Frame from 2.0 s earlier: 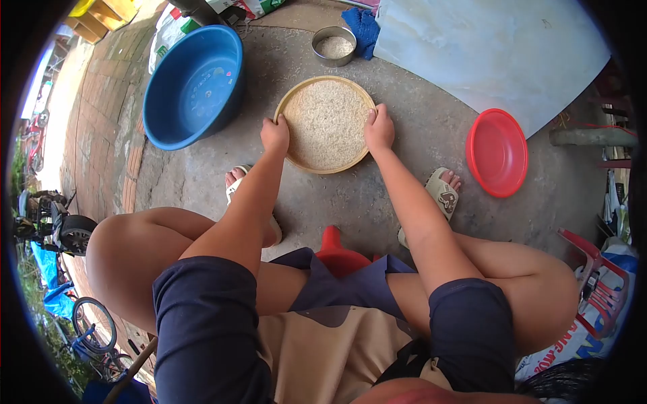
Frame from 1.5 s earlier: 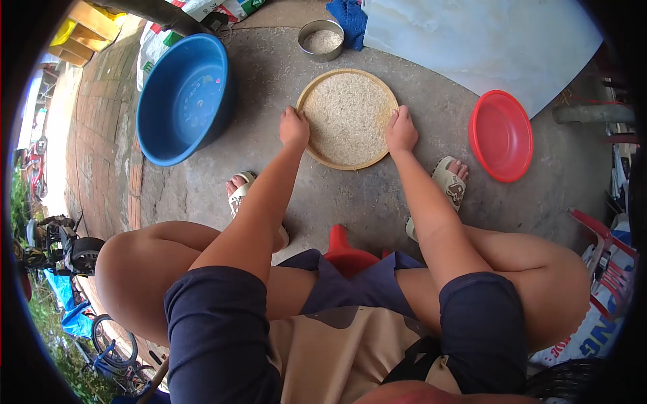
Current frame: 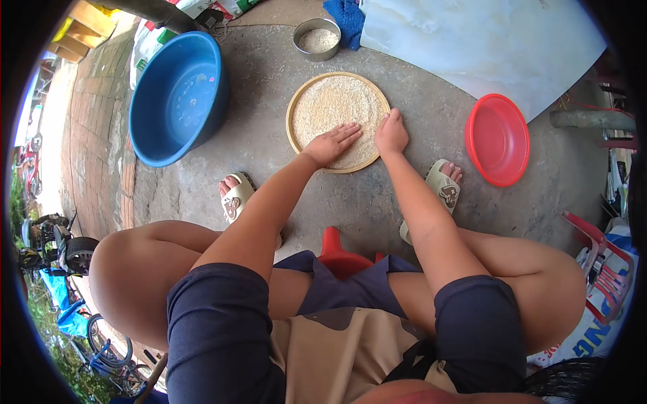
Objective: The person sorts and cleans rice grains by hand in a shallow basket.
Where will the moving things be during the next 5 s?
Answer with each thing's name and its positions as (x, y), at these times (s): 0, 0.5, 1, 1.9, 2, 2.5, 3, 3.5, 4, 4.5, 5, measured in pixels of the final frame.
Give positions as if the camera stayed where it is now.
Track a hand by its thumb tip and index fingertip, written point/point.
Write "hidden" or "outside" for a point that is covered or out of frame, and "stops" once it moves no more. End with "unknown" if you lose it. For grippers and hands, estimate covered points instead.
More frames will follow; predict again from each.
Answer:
left hand: (346, 146)/(361, 131) (340, 102)/(345, 87) (307, 39)/(326, 51) (352, 4)/(380, 11) (374, 11)/outside (405, 45)/(436, 6) (465, 55)/(460, 22) (424, 35)/(422, 8) (470, 74)/(466, 44) (457, 58)/(452, 38) (394, 27)/(410, 29)
right hand: (386, 115)/(392, 115) (363, 103)/(367, 99) (340, 61)/(326, 59) (353, 38)/(345, 34) (366, 41)/(355, 32) (401, 41)/(399, 32) (424, 42)/(395, 20) (421, 30)/(380, 0) (432, 53)/(389, 19) (442, 53)/(414, 23) (434, 68)/(440, 74)

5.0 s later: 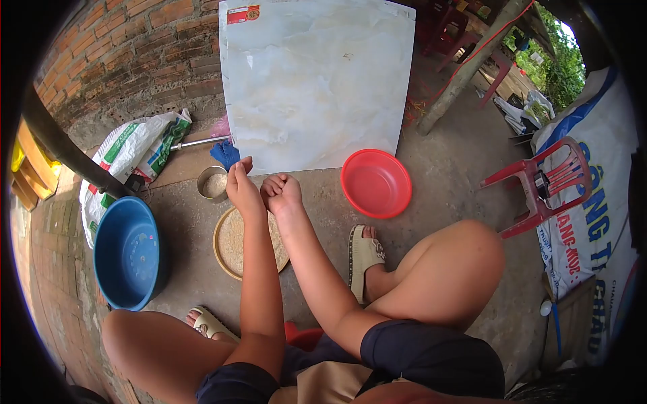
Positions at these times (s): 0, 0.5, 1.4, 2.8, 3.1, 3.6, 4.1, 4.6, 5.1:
left hand: (240, 163)/(251, 158) (264, 168)/(278, 163) (258, 172)/(269, 160) (250, 155)/(267, 149) (249, 152)/(270, 147) (255, 155)/(251, 145) (247, 162)/(263, 149) (248, 167)/(263, 155) (229, 178)/(235, 166)
right hand: (282, 171)/(283, 174) (271, 153)/(274, 170) (266, 168)/(249, 162) (278, 161)/(263, 160) (264, 170)/(252, 165) (276, 165)/(259, 158) (256, 154)/(243, 154) (246, 163)/(249, 152) (234, 169)/(244, 151)

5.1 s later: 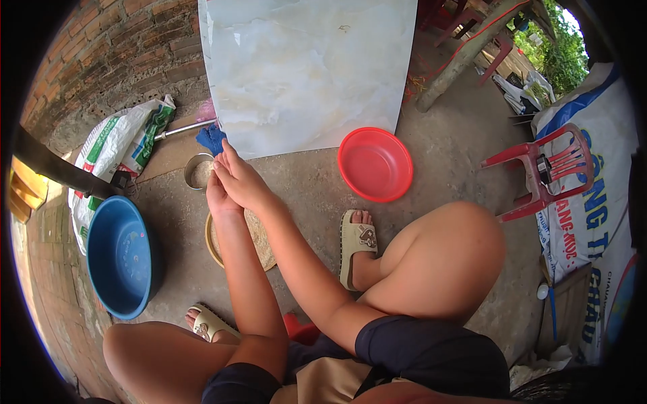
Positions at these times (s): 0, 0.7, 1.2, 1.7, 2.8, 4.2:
left hand: (216, 168)/(221, 155) (213, 195)/(212, 190) (193, 173)/(202, 179) (184, 202)/(189, 194) (205, 239)/(211, 232) (218, 228)/(226, 223)
right hand: (218, 162)/(229, 139) (222, 154)/(222, 149) (234, 154)/(231, 155) (245, 212)/(249, 207) (235, 244)/(233, 239) (251, 217)/(250, 210)

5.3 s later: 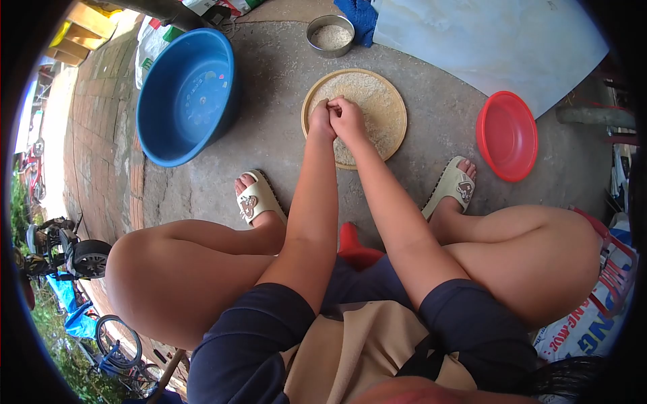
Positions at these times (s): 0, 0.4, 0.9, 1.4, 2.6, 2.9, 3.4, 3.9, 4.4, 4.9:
round woven basket of rice: (354, 119) (354, 119) (354, 119) (354, 119) (371, 126) (324, 131) (331, 127) (343, 122) (363, 118) (372, 116)
left hand: (330, 99)/(342, 98) (324, 101)/(335, 98) (326, 102)/(339, 98) (308, 61)/(286, 62) (323, 131)/(315, 136) (284, 135)/(279, 139) (283, 128)/(278, 132) (295, 118)/(291, 122) (316, 109)/(310, 113) (324, 106)/(320, 109)
right hand: (332, 110)/(331, 106) (381, 119)/(388, 110) (348, 109)/(346, 103) (373, 123)/(374, 113) (416, 116)/(420, 121) (375, 124)/(382, 126) (378, 121)/(385, 124) (391, 123)/(398, 126) (411, 123)/(417, 128) (420, 122)/(423, 127)

